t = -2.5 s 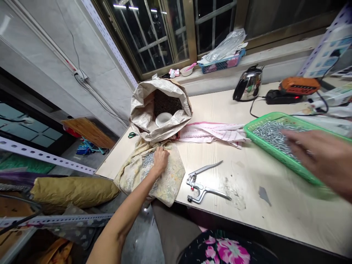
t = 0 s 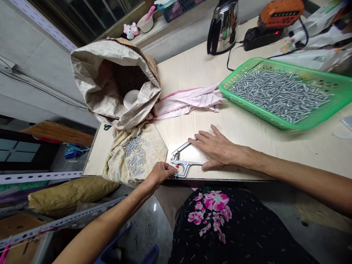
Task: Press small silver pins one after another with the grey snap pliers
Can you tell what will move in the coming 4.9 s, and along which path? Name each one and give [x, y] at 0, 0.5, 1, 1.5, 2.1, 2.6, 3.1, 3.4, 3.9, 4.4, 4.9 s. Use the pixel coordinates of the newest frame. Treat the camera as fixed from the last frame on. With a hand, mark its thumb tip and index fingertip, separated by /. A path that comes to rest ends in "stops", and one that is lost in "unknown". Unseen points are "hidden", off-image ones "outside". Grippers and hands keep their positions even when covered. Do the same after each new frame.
grey snap pliers: [185, 159] [185, 161] [196, 157] [198, 153] [183, 160] [179, 161] [179, 161] [184, 160] stops
small silver pin: hidden hidden hidden hidden hidden hidden hidden [148, 144] [176, 168] stops
left hand: [179, 170]/[174, 174] [178, 169]/[174, 173] [201, 165]/[201, 148] [202, 159]/[200, 151] [224, 188]/[217, 166] [207, 187]/[206, 176] [142, 142]/[143, 143] [147, 146]/[149, 145] [176, 168]/[175, 169] [178, 170]/[174, 175] [176, 171]/[174, 176]
right hand: [201, 167]/[190, 141] [202, 163]/[190, 147] [206, 165]/[203, 151] [204, 155]/[204, 150] [190, 143]/[190, 143] [166, 155]/[165, 158] [217, 123]/[210, 117] [191, 164]/[195, 163] [194, 162]/[196, 168] [195, 170]/[188, 149] [196, 165]/[188, 146]

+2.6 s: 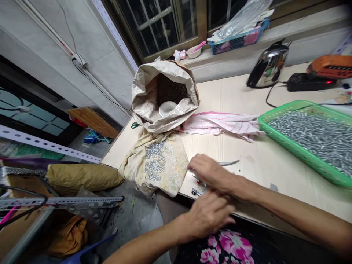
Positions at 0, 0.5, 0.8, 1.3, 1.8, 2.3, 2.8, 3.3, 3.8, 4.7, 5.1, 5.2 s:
grey snap pliers: [206, 180] [206, 180] [208, 180] [208, 179] [208, 180] [209, 179] [221, 178] [221, 174] [204, 179] stops
small silver pin: hidden hidden [172, 151] [196, 184] [197, 188] [196, 187] hidden hidden hidden hidden hidden hidden
left hand: [233, 219]/[231, 206] [165, 147]/[165, 149] [171, 152]/[172, 152] [198, 185]/[195, 186] [199, 188]/[192, 192] [196, 189]/[192, 192] [213, 180]/[222, 168] [218, 183]/[222, 172] [239, 218]/[237, 193] [162, 157]/[163, 159] [164, 156]/[165, 159] [174, 163]/[173, 164]
right hand: [193, 168]/[191, 171] [262, 153]/[253, 145] [216, 187]/[219, 187] [221, 186]/[221, 193] [217, 194]/[214, 170] [220, 190]/[215, 166] [226, 193]/[229, 171] [227, 186]/[227, 170] [210, 170]/[208, 168] [242, 142]/[237, 141] [230, 178]/[228, 175] [216, 187]/[217, 187]

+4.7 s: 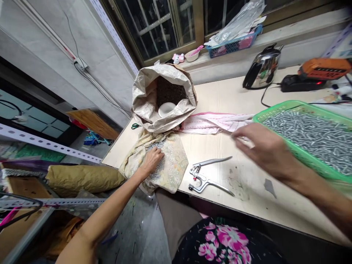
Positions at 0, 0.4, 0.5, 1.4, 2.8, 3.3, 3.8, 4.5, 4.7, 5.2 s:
grey snap pliers: [203, 176] [203, 176] [205, 175] [206, 175] [207, 176] [216, 173] [217, 173] [203, 173] [207, 173] [206, 174]
small silver pin: hidden hidden [174, 163] [196, 181] [195, 185] hidden hidden hidden hidden hidden
left hand: [162, 157]/[163, 159] [164, 156]/[164, 158] [173, 161]/[172, 162] [200, 184]/[193, 185] [201, 187]/[192, 191] [216, 183]/[218, 164] [217, 177]/[214, 175] [238, 210]/[235, 187] [235, 224]/[232, 207] [165, 161]/[163, 164]
right hand: [236, 139]/[232, 138] [227, 174]/[224, 171] [213, 184]/[215, 184] [221, 179]/[219, 185] [217, 183]/[215, 166] [224, 186]/[222, 169] [221, 176]/[224, 177] [222, 157]/[222, 158] [195, 181]/[196, 181] [219, 142]/[215, 143]

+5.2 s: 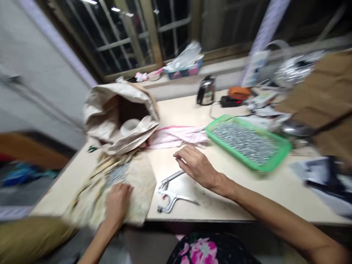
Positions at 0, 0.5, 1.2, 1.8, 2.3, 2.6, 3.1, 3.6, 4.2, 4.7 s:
grey snap pliers: [172, 193] [178, 188] [174, 191] [175, 193] [175, 193] [177, 189] [183, 186] [171, 189] [173, 188] [175, 191]
right hand: [181, 157]/[178, 159] [187, 192]/[190, 185] [187, 197]/[185, 203] [183, 199]/[181, 187] [185, 197]/[178, 176] [187, 198]/[179, 176] [190, 188]/[192, 190] [190, 173]/[192, 173] [158, 199]/[161, 200] [218, 148]/[214, 141]

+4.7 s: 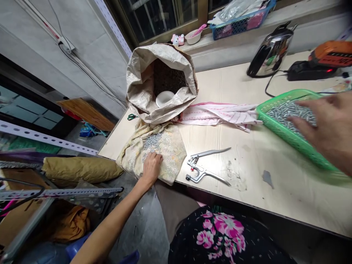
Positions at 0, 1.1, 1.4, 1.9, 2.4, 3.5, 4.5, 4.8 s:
left hand: [162, 158]/[162, 159] [194, 175]/[190, 178] [195, 177]/[190, 180] [196, 177]/[190, 180] [209, 179]/[211, 163] [230, 192]/[231, 175] [161, 158]/[163, 158] [161, 155]/[161, 157]
right hand: [282, 128]/[273, 120] [216, 172]/[213, 177] [210, 176]/[210, 168] [213, 177]/[210, 152] [214, 175]/[211, 155] [227, 152]/[226, 153] [210, 143]/[207, 144] [290, 119]/[284, 117]

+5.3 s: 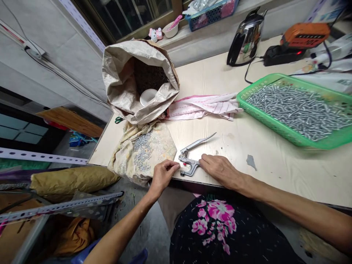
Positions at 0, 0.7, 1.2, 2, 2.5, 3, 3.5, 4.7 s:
grey snap pliers: [192, 159] [194, 161] [195, 161] [203, 159] [207, 160] [191, 161] stops
small silver pin: [180, 165] [184, 171] [186, 171] hidden hidden hidden hidden hidden
left hand: [179, 165]/[179, 167] [187, 171]/[182, 175] [189, 171]/[181, 177] [206, 169]/[208, 151] [207, 162]/[206, 160] [222, 188]/[221, 171] [222, 207]/[219, 193] [181, 168]/[179, 170]
right hand: [206, 163]/[205, 168] [204, 165]/[205, 167] [207, 172]/[200, 144] [210, 170]/[208, 154] [213, 161]/[214, 161] [212, 144]/[214, 145] [180, 171]/[182, 172] [206, 167]/[205, 173]

